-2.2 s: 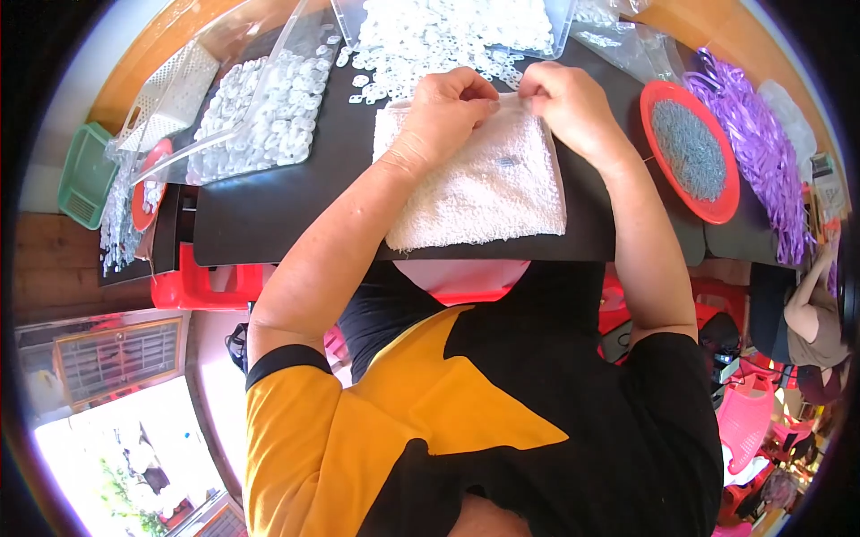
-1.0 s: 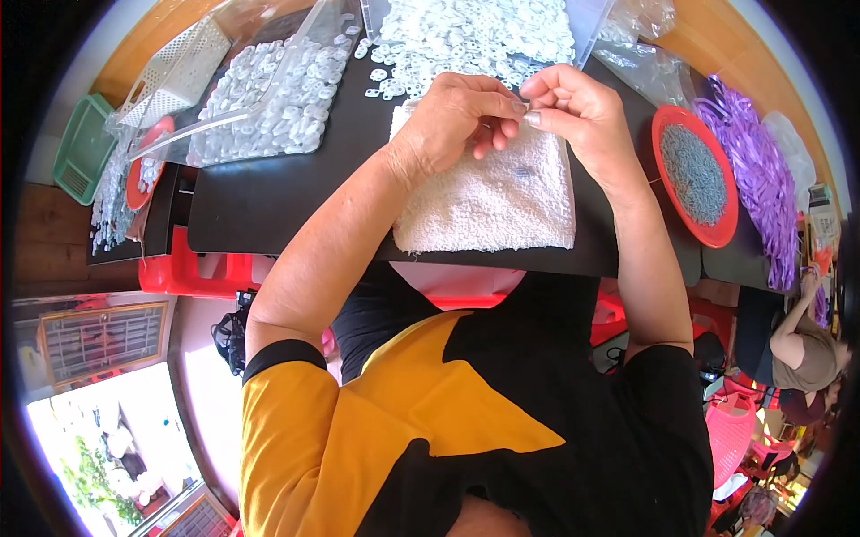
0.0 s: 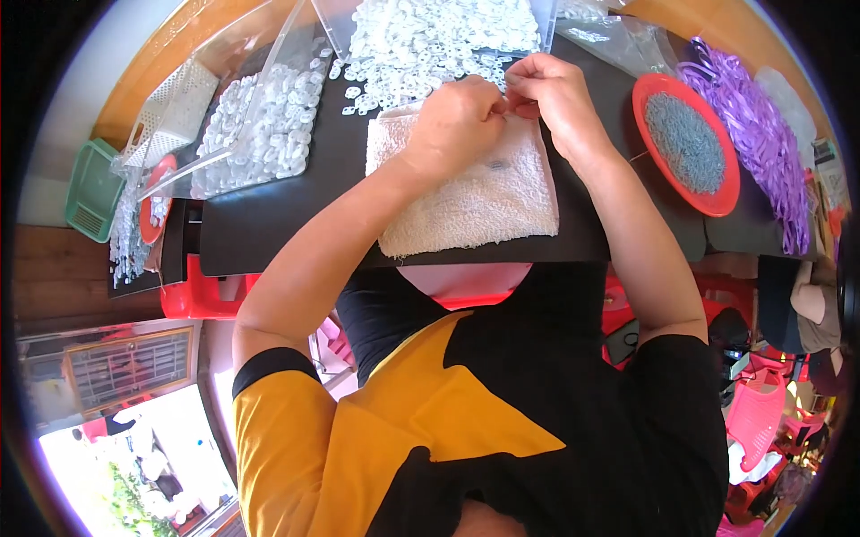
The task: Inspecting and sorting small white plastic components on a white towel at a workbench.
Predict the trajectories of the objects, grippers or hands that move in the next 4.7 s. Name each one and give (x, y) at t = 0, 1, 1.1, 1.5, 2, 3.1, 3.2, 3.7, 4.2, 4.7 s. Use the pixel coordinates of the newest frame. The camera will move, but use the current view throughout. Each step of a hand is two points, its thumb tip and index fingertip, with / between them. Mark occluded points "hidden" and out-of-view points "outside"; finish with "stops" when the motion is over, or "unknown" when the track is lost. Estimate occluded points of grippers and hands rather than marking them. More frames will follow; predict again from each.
left hand: (497, 115)/(495, 107) (455, 115)/(459, 110) (460, 92)/(462, 86) (472, 79)/(465, 76) (460, 82)/(465, 78) (449, 55)/(438, 59) (446, 48)/(436, 55) (439, 89)/(443, 109) (416, 99)/(421, 113) (408, 100)/(418, 112)
right hand: (510, 79)/(506, 80) (501, 89)/(504, 90) (501, 87)/(502, 88) (496, 91)/(500, 88) (498, 93)/(499, 89) (467, 75)/(466, 71) (470, 68)/(470, 64) (438, 73)/(433, 69) (429, 91)/(426, 89) (421, 95)/(423, 92)

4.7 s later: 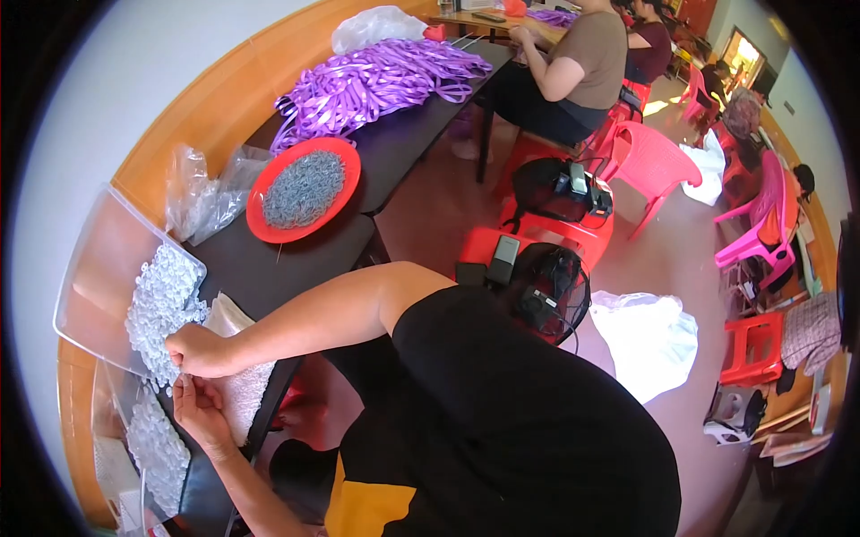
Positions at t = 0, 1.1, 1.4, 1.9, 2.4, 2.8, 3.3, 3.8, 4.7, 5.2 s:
left hand: (181, 376)/(191, 376) (183, 374)/(194, 370) (186, 371)/(196, 369) (192, 370)/(200, 370) (195, 370)/(200, 371) (195, 369)/(201, 368) stops
right hand: (184, 366)/(183, 364) (181, 353)/(184, 355) (186, 359)/(189, 358) (194, 357)/(192, 355) (197, 363)/(196, 363) (199, 355)/(197, 354) (205, 362)/(202, 363) (183, 345)/(180, 348) (220, 326)/(217, 326) (220, 316)/(220, 307)

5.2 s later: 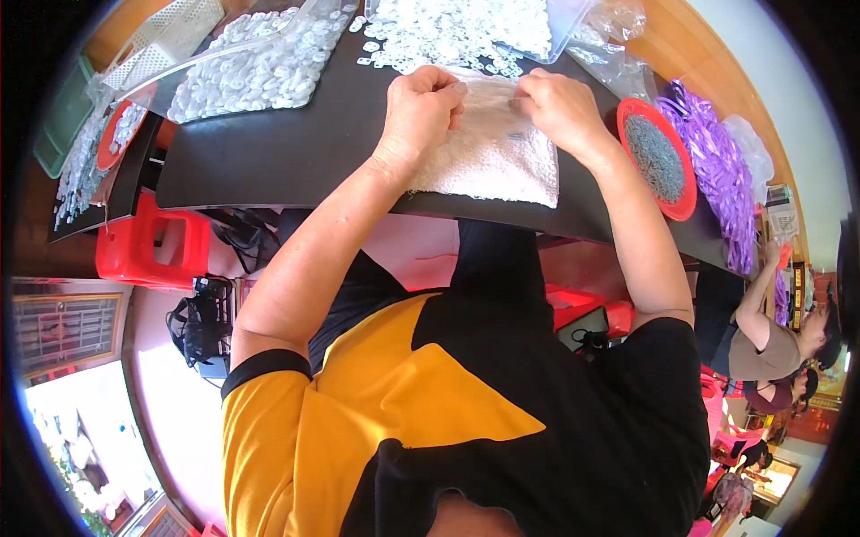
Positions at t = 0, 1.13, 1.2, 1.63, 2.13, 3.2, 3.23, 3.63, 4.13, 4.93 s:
small white plastic piece with holes: hidden (512, 49) (514, 48) (518, 50) (510, 50) (510, 56) (510, 56) (507, 62) (474, 81) (455, 93)
left hand: (463, 89)/(462, 95) (477, 53)/(477, 63) (483, 48)/(483, 59) (496, 52)/(495, 62) (493, 52)/(490, 62) (498, 57)/(497, 67) (499, 57)/(498, 67) (497, 64)/(498, 71) (465, 43)/(473, 48) (464, 44)/(481, 50)
right hand: (522, 99)/(528, 95) (523, 49)/(508, 42) (525, 49)/(510, 41) (528, 51)/(516, 44) (521, 49)/(511, 44) (522, 52)/(509, 57) (522, 52)/(509, 57) (521, 62)/(511, 67) (489, 84)/(488, 74) (465, 95)/(459, 86)

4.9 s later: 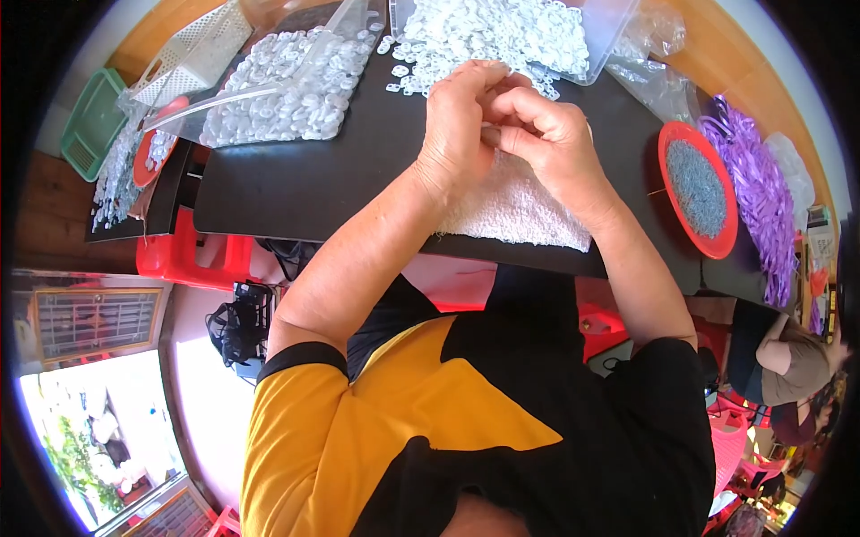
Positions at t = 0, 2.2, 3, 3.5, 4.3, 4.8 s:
small white plastic piece with holes: (486, 128) (554, 80) (554, 81) (555, 82) (548, 87) (541, 92)
left hand: (494, 72)/(513, 78) (530, 85)/(528, 94) (532, 88)/(528, 96) (535, 91)/(530, 99) (548, 97)/(540, 105) (538, 95)/(531, 105)
right hand: (497, 130)/(490, 120) (565, 79)/(555, 83) (565, 80)/(556, 82) (567, 81)/(556, 88) (566, 87)/(559, 90) (557, 92)/(549, 98)

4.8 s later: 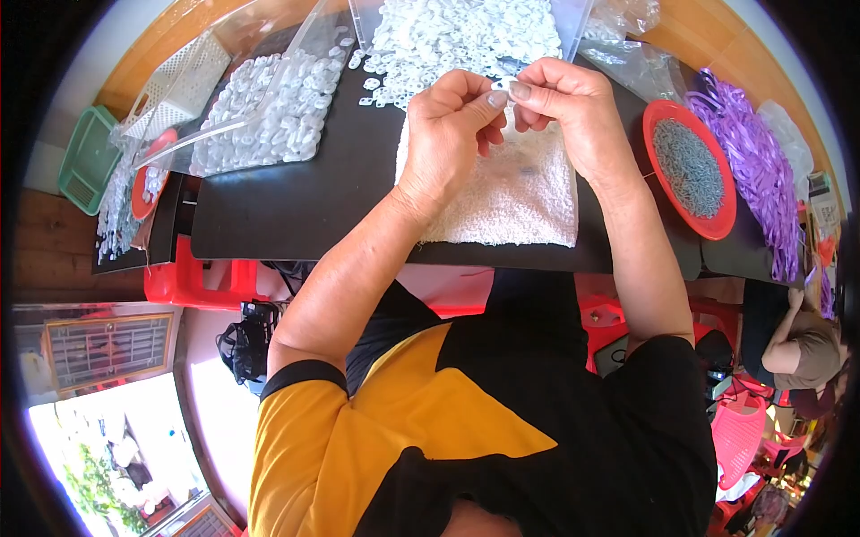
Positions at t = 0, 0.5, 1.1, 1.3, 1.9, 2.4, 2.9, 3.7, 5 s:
small white plastic piece with holes: (504, 87) (508, 85) (499, 91) (500, 90) (517, 98) (511, 100) (499, 105) (503, 95) (519, 67)
left hand: (502, 91)/(497, 102) (506, 95)/(501, 105) (501, 99)/(498, 113) (500, 98)/(497, 111) (522, 110)/(509, 89) (520, 116)/(507, 89) (519, 120)/(505, 97) (511, 111)/(499, 85) (494, 133)/(491, 128)
right hand: (519, 85)/(514, 93) (519, 79)/(517, 95) (508, 85)/(515, 106) (507, 84)/(511, 106) (527, 84)/(530, 111) (524, 86)/(519, 115) (519, 91)/(508, 124) (522, 83)/(517, 111) (529, 72)/(524, 81)

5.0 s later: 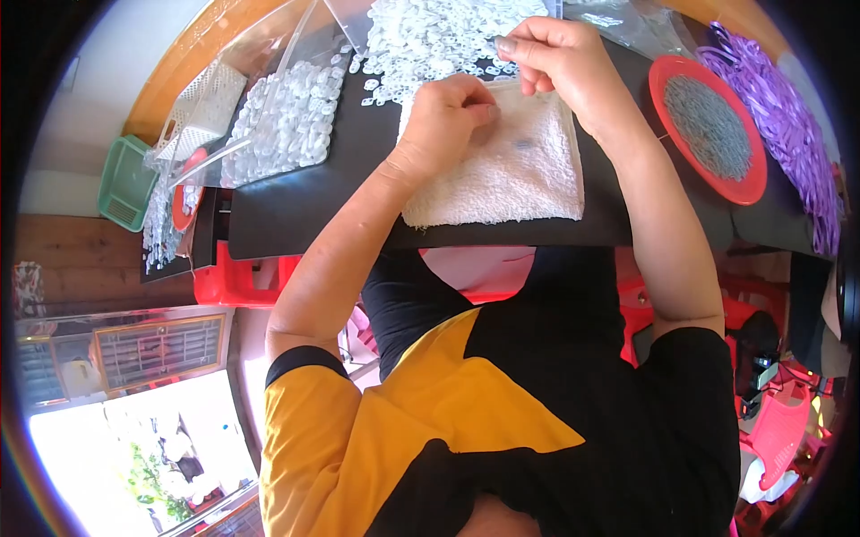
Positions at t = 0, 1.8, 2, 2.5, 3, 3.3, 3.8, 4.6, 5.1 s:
small white plastic piece with holes: (494, 44) (501, 97) (501, 97) (502, 91) (490, 73) (487, 72) hidden hidden hidden
small white plastic piece with holes: hidden hidden hidden hidden hidden hidden (465, 116) (473, 90) (483, 77)
left hand: (492, 114)/(489, 110) (410, 79)/(407, 75) (411, 85)/(408, 79) (412, 74)/(405, 76) (474, 70)/(481, 86) (474, 65)/(482, 80) (470, 90)/(471, 90) (473, 98)/(473, 102) (472, 78)/(478, 88)
right hand: (505, 47)/(504, 58) (511, 95)/(506, 88) (512, 93)/(506, 87) (511, 90)/(504, 86) (495, 71)/(492, 72) (501, 70)/(492, 66) (499, 78)/(495, 74) (494, 79)/(493, 83) (497, 73)/(493, 73)

